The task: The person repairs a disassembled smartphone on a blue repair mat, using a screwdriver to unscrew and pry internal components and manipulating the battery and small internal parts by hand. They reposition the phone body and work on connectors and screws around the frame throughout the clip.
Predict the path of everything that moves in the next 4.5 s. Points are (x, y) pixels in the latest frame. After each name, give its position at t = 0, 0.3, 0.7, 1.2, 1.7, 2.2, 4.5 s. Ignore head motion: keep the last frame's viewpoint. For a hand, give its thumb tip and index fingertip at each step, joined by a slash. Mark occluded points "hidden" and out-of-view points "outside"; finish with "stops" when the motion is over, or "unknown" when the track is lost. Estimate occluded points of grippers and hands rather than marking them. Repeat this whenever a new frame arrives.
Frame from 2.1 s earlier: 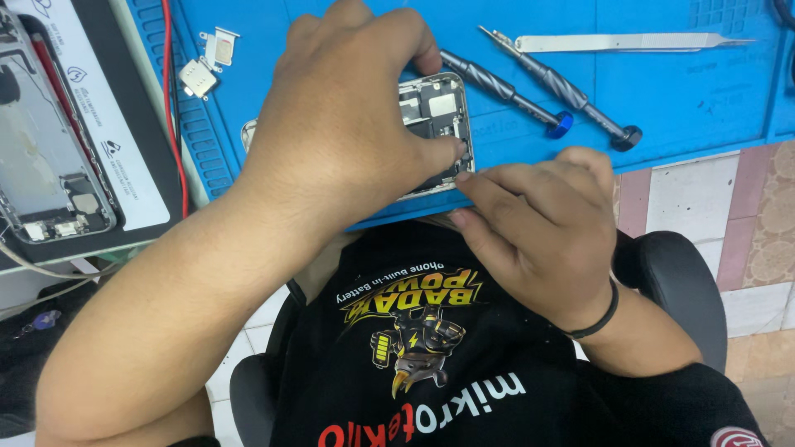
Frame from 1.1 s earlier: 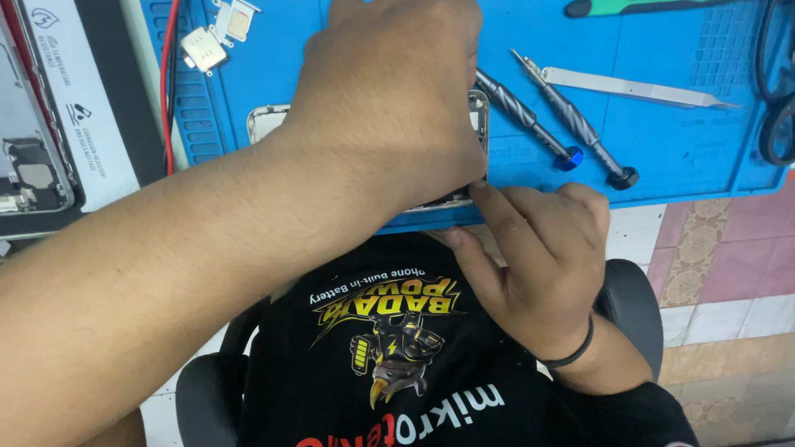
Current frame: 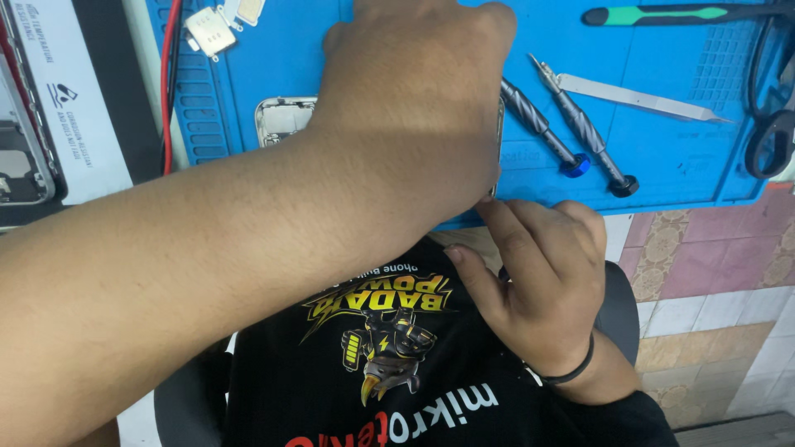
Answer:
opened smartphone with black battery: (378, 154) (376, 151) (376, 147) (370, 160) (358, 168) (355, 169) (366, 161)
left hand: (468, 137)/(478, 86) (465, 140)/(477, 93) (457, 134)/(478, 68) (457, 171)/(461, 75) (449, 180)/(453, 91) (428, 293)/(430, 247) (384, 354)/(386, 300)
right hand: (455, 250)/(485, 202) (457, 246)/(483, 200) (464, 239)/(480, 193) (450, 248)/(471, 201) (432, 248)/(455, 200) (431, 257)/(451, 197) outside/(470, 10)

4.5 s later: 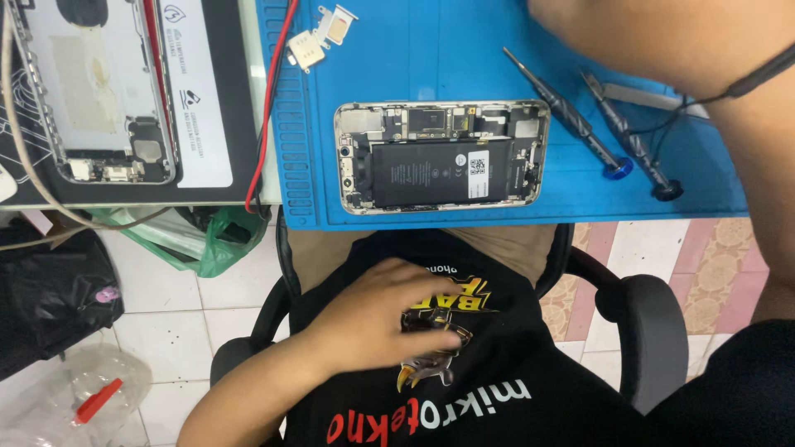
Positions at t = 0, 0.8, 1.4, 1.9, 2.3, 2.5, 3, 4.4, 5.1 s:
gray screwdriver with black cap: (627, 134) (627, 134) (627, 134) (627, 134) (627, 134) (627, 134) (627, 134) (656, 109) (746, 83)
tiny metal bracket: hidden hidden hidden (635, 192) (625, 189) (612, 177) hidden (648, 162) (648, 162)
left hand: (448, 342)/(451, 291) (387, 216)/(371, 186) (380, 204)/(366, 186) (378, 210)/(357, 188) (378, 212)/(358, 189) (377, 212)/(355, 186) (378, 211)/(356, 188) (386, 213)/(369, 185) (385, 208)/(365, 186)
right hand: (533, 3)/(553, 16) (559, 31)/(545, 30) (592, 174)/(605, 151) (628, 209)/(667, 181) (620, 207)/(660, 181) (615, 191)/(640, 175) (584, 200)/(590, 186) (678, 149)/(695, 129) outside

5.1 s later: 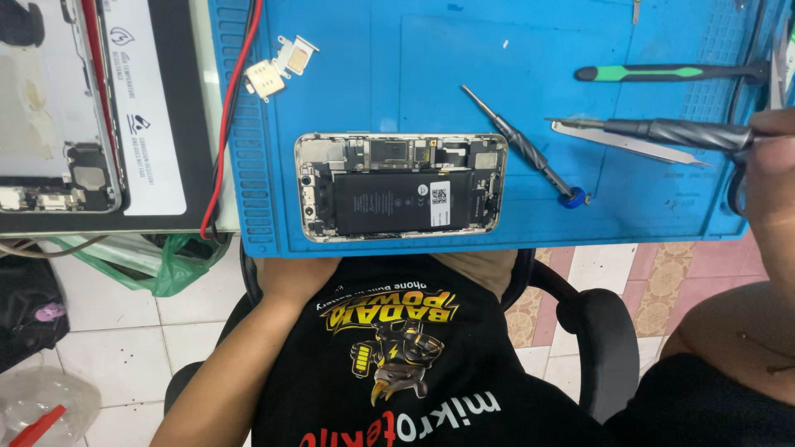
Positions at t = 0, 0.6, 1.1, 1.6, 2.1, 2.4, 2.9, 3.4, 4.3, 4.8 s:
gray screwdriver with black cap: (671, 132) outside outside (575, 188) (567, 191) (536, 199) (528, 203) (548, 194) (567, 186) (581, 176)
right hand: (748, 156)/(730, 159) (681, 48)/(689, 27) (667, 29)/(657, 41) (626, 197)/(622, 179) (621, 188)/(608, 182) (587, 215)/(581, 175) (562, 228)/(534, 154) (580, 221)/(556, 169) (584, 214)/(591, 182) (598, 198)/(611, 163)

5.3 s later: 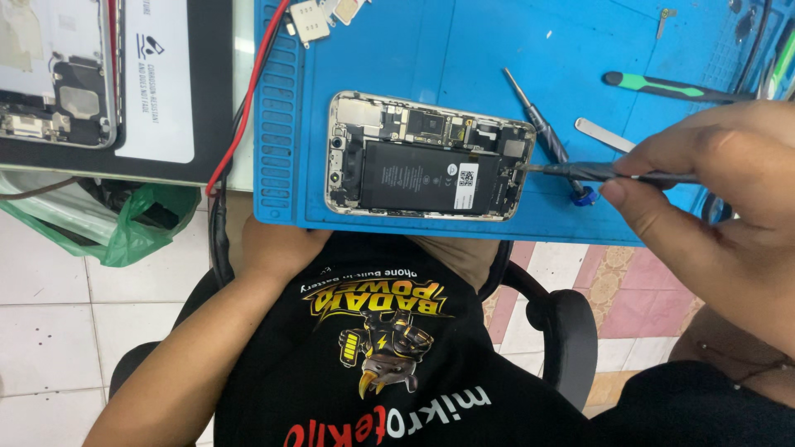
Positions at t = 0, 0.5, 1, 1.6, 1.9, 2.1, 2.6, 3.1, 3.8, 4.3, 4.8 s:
gray screwdriver with black cap: (606, 173) (595, 172) (572, 181) (671, 196) (616, 186) (631, 184) stops
left hand: (338, 214)/(319, 198) (334, 216)/(318, 189) (334, 216)/(315, 184) (338, 212)/(322, 186) (331, 215)/(319, 197) (332, 217)/(318, 196) (421, 363)/(423, 305) (465, 278)/(523, 163) (447, 271)/(500, 159) (452, 260)/(488, 162) (447, 254)/(488, 160)
right hand: (611, 195)/(629, 168) (598, 208)/(625, 178) (573, 212)/(609, 180) (705, 229)/(699, 215) (627, 214)/(644, 203) (617, 212)/(638, 211) (592, 205)/(610, 188) (588, 209)/(609, 195) (525, 191)/(556, 153) (528, 186)/(540, 154) (516, 192)/(521, 155)

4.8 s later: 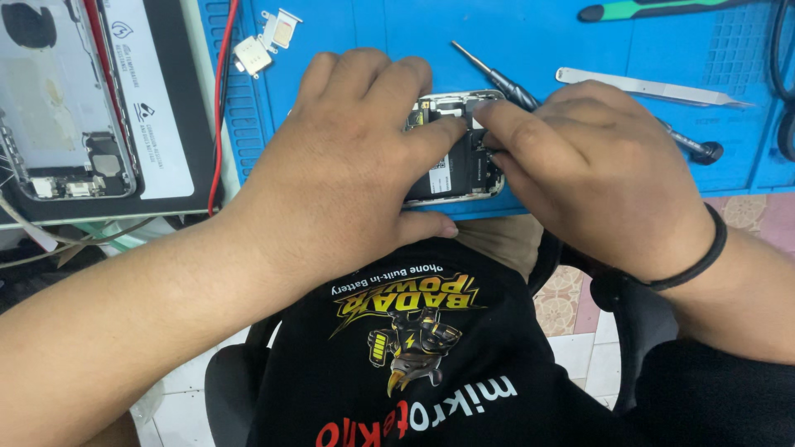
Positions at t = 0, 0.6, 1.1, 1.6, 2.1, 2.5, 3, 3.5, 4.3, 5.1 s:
gray screwdriver with blue cap: (518, 96) (518, 96) (518, 96) (518, 96) (518, 96) (518, 96) (518, 96) (518, 96) (552, 96) (529, 134)
left hand: (439, 233)/(455, 127) (438, 234)/(457, 127) (439, 231)/(455, 127) (441, 233)/(466, 125) (454, 219)/(451, 118) (449, 217)/(457, 107) (449, 217)/(465, 84) (450, 246)/(478, 129) (378, 157)/(395, 89) (249, 137)/(214, 115)
right hand: (503, 155)/(485, 114) (502, 134)/(494, 84) (510, 131)/(474, 91) (532, 137)/(507, 122) (503, 146)/(485, 135) (490, 149)/(453, 123) (498, 145)/(478, 100) (535, 166)/(503, 153) (573, 128)/(576, 99) (667, 174)/(691, 151)

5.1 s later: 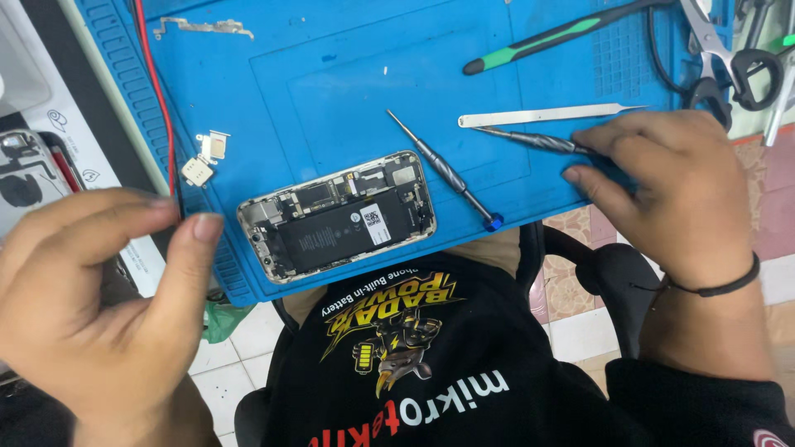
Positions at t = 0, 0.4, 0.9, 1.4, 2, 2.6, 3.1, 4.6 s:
gray screwdriver with black cap: (553, 144) (572, 118) (389, 18) (477, 135) (471, 186) (453, 203) (433, 219) (463, 193)
left hand: (200, 233)/(165, 228) (207, 262)/(155, 261) (228, 259)/(180, 253) (301, 234)/(151, 150) (339, 265)/(188, 161) (335, 280)/(128, 165) (326, 289)/(118, 194) (394, 171)/(388, 115)
right hand: (585, 172)/(597, 150) (611, 131)/(613, 118) (473, 35)/(459, 24) (537, 102)/(517, 108) (522, 157)/(509, 162) (506, 175)/(489, 171) (480, 193)/(458, 192) (511, 187)/(497, 173)

